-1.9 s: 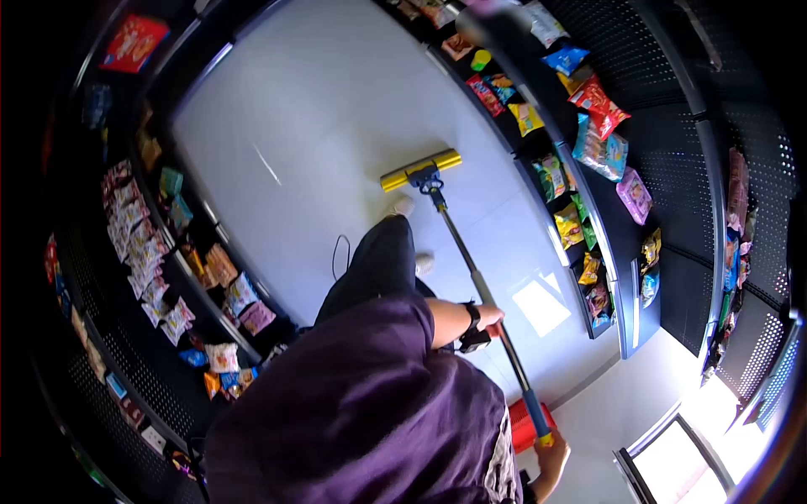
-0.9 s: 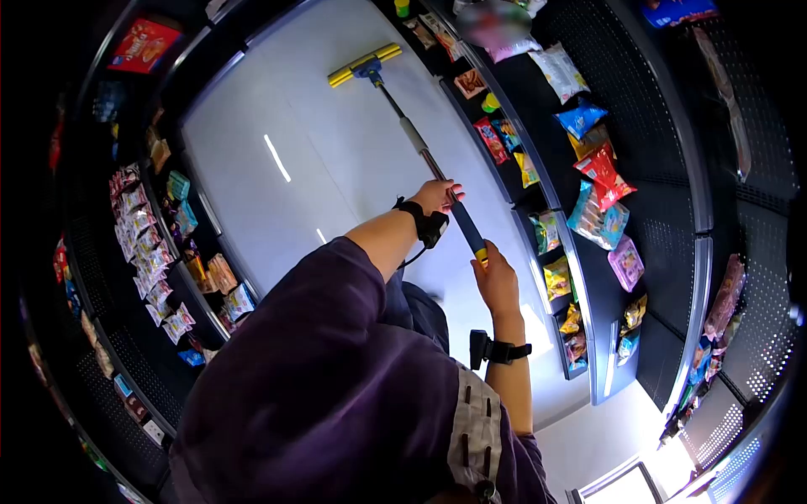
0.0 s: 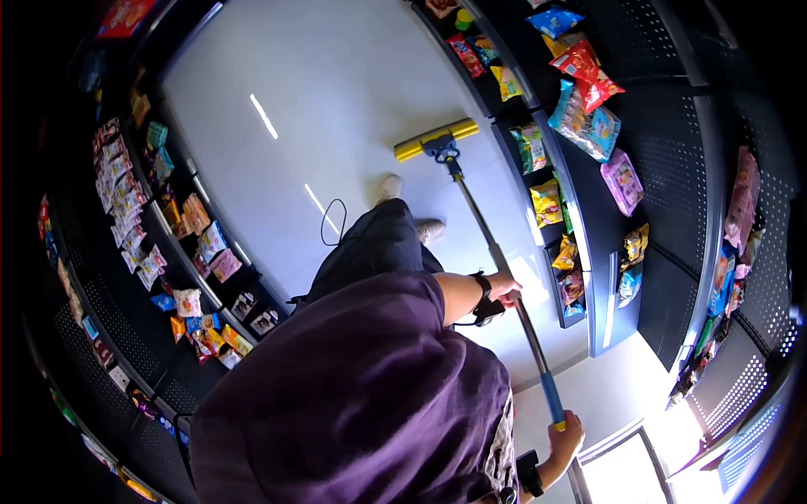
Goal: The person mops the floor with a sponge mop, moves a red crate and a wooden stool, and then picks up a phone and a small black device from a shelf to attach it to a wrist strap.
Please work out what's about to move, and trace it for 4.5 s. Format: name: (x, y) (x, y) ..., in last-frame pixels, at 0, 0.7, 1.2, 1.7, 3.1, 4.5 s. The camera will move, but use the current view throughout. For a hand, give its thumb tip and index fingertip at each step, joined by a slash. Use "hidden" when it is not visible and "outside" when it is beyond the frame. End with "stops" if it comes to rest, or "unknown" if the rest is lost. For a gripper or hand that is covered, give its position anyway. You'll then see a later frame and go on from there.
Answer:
yellow and blue sponge mop: (498, 257) (309, 143) (342, 188) (495, 307) (325, 289) (371, 312)
left hand: (522, 287)/(519, 290) (344, 146)/(348, 152) (375, 185)/(380, 188) (519, 316)/(515, 319) (362, 261)/(370, 259) (402, 277)/(410, 275)
right hand: (558, 426)/(563, 414) (417, 250)/(421, 224) (463, 312)/(465, 284) (550, 448)/(560, 432) (447, 349)/(427, 332) (493, 359)/(484, 351)

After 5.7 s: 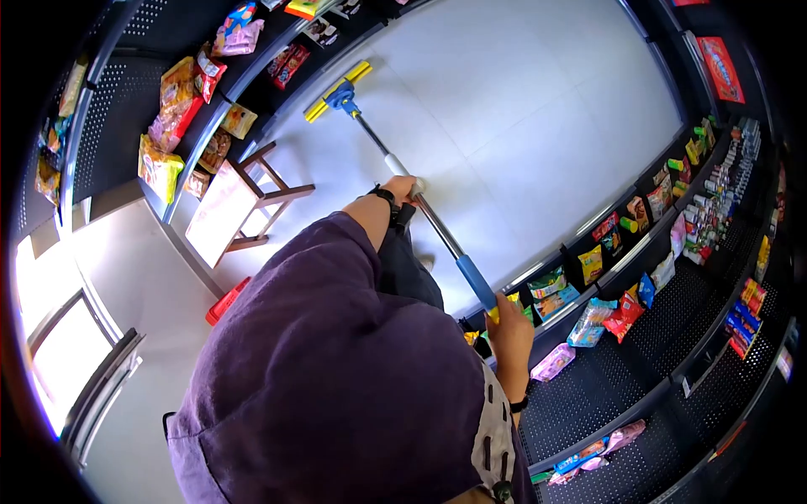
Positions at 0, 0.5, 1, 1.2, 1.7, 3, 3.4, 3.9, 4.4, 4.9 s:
yellow and blue sponge mop: (396, 166) (470, 298) (404, 233) (354, 201) (408, 288) (466, 292) (391, 375) (432, 350) (536, 334) (441, 376)
left hand: (417, 179)/(418, 186) (488, 305)/(485, 307) (417, 256)/(421, 247) (369, 198)/(367, 206) (417, 300)/(421, 286) (451, 289)/(449, 288) (374, 392)/(371, 389) (411, 357)/(410, 356) (446, 241)/(446, 234) (417, 317)/(414, 320)
right hand: (493, 318)/(502, 299) (536, 430)/(543, 422) (499, 364)/(502, 352) (441, 333)/(448, 315) (477, 418)/(485, 405) (419, 413)/(430, 413) (321, 465)/(329, 468) (349, 428)/(351, 430) (466, 381)/(469, 385) (366, 431)/(372, 434)

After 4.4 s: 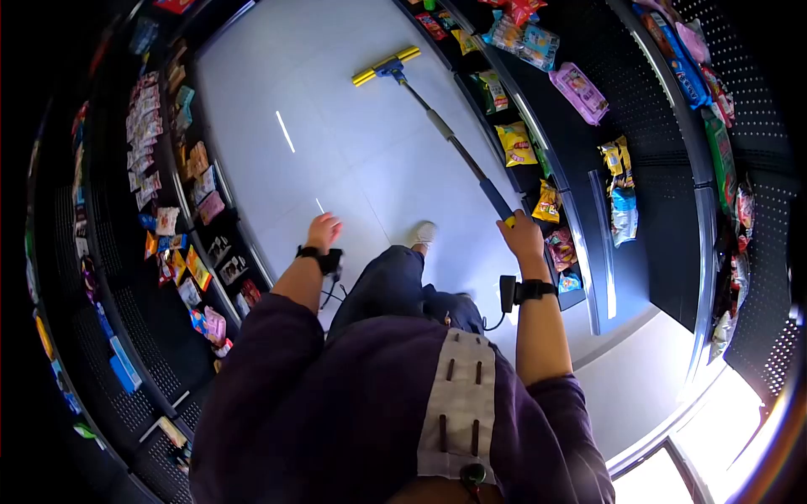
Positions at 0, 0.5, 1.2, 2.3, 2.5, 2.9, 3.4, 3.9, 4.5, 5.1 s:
yellow and blue sponge mop: (440, 123) (490, 253) (491, 282) (378, 170) (444, 206) (465, 204) (391, 29) (383, 21) (457, 133) (414, 60)
left hand: (334, 217)/(335, 215) (403, 261)/(400, 266) (522, 304)/(521, 307) (415, 175)/(420, 181) (488, 235)/(491, 247) (491, 244)/(492, 247) (400, 56)/(405, 55) (287, 159)/(291, 162) (351, 119)/(356, 121) (292, 200)/(292, 194)
right hand: (499, 223)/(515, 219) (538, 375)/(551, 369) (558, 420)/(563, 412) (512, 250)/(518, 226) (577, 333)/(585, 319) (530, 363)/(541, 352) (449, 106)/(464, 102) (442, 93)/(455, 89) (556, 279)/(571, 256) (571, 118)/(575, 111)

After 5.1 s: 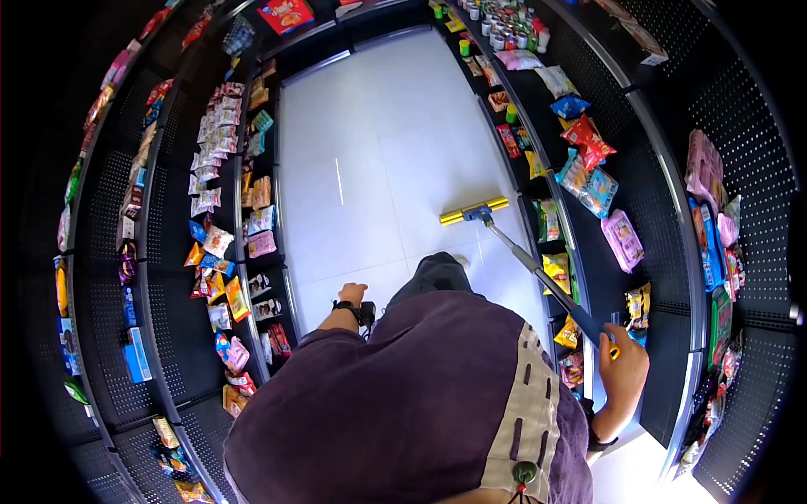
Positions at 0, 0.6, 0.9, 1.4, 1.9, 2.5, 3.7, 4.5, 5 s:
yellow and blue sponge mop: (523, 257) (535, 260) (555, 272) (532, 302) (533, 378) (438, 302) (511, 453) (370, 390) (431, 437)
left hand: (363, 292)/(363, 285) (394, 261)/(394, 254) (409, 257)/(409, 253) (533, 309)/(520, 308) (535, 392)/(532, 393) (450, 310)/(448, 318) (527, 458)/(524, 463) (387, 376)/(389, 380) (450, 424)/(451, 428)
right hand: (609, 337)/(614, 330) (612, 343)/(614, 338) (604, 353)/(608, 349) (556, 419)/(571, 405) outside/(561, 496) (497, 419)/(503, 403) outside (430, 469)/(432, 459) outside

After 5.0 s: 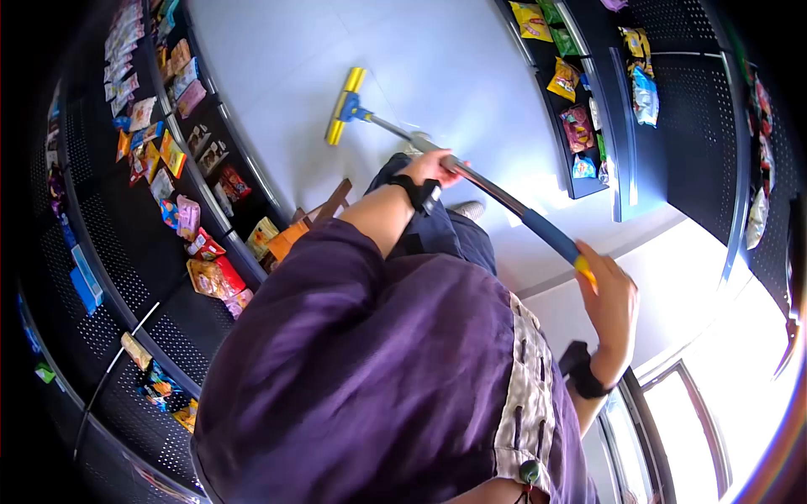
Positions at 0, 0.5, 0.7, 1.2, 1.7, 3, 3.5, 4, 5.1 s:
yellow and blue sponge mop: (426, 146) (554, 217) (521, 197) (327, 169) (412, 189) (548, 124) (570, 176) (564, 256) (576, 224)
left hand: (450, 151)/(454, 158) (580, 232)/(581, 239) (553, 207)/(556, 214) (358, 160)/(363, 163) (425, 179)/(438, 191) (531, 136)/(530, 144) (555, 197)/(553, 205) (558, 276)/(554, 279) (549, 219)/(545, 238)
right hand: (582, 275)/(585, 246) (644, 374)/(651, 360) (644, 343)/(649, 327) (463, 221)/(465, 208) (550, 301)/(557, 283) (584, 270)/(597, 258) (603, 327)/(614, 314) (571, 403)/(575, 399) (580, 360)/(592, 347)

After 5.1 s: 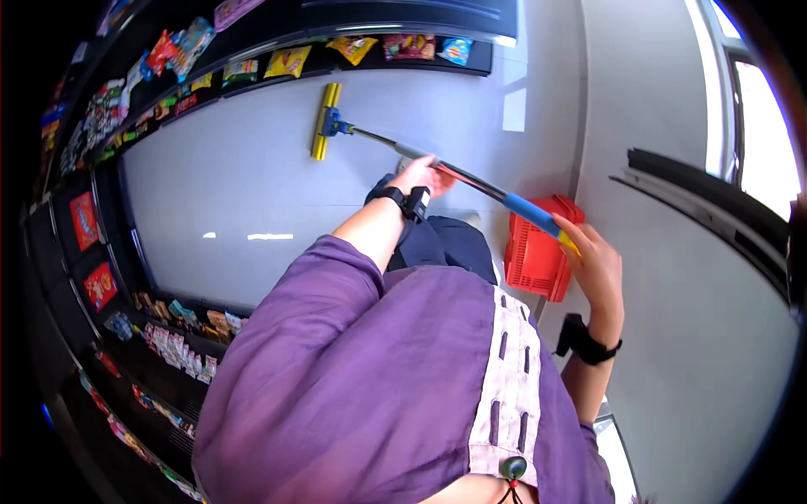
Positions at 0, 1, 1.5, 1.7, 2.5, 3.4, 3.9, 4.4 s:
yellow and blue sponge mop: (411, 152) (549, 235) (556, 281) (541, 273) (362, 238) (566, 278) (404, 306) (469, 289)
left hand: (432, 155)/(450, 169) (551, 261)/(548, 265) (576, 303)/(574, 306) (568, 292)/(567, 295) (381, 220)/(395, 226) (594, 277)/(594, 279) (427, 273)/(436, 274) (502, 271)/(509, 275)
right hand: (568, 245)/(561, 220) (532, 389)/(543, 381) (600, 431)/(610, 417) (625, 411)/(631, 396) (486, 318)/(491, 308) (671, 391)/(670, 374) (545, 353)/(532, 344) (616, 361)/(616, 356)

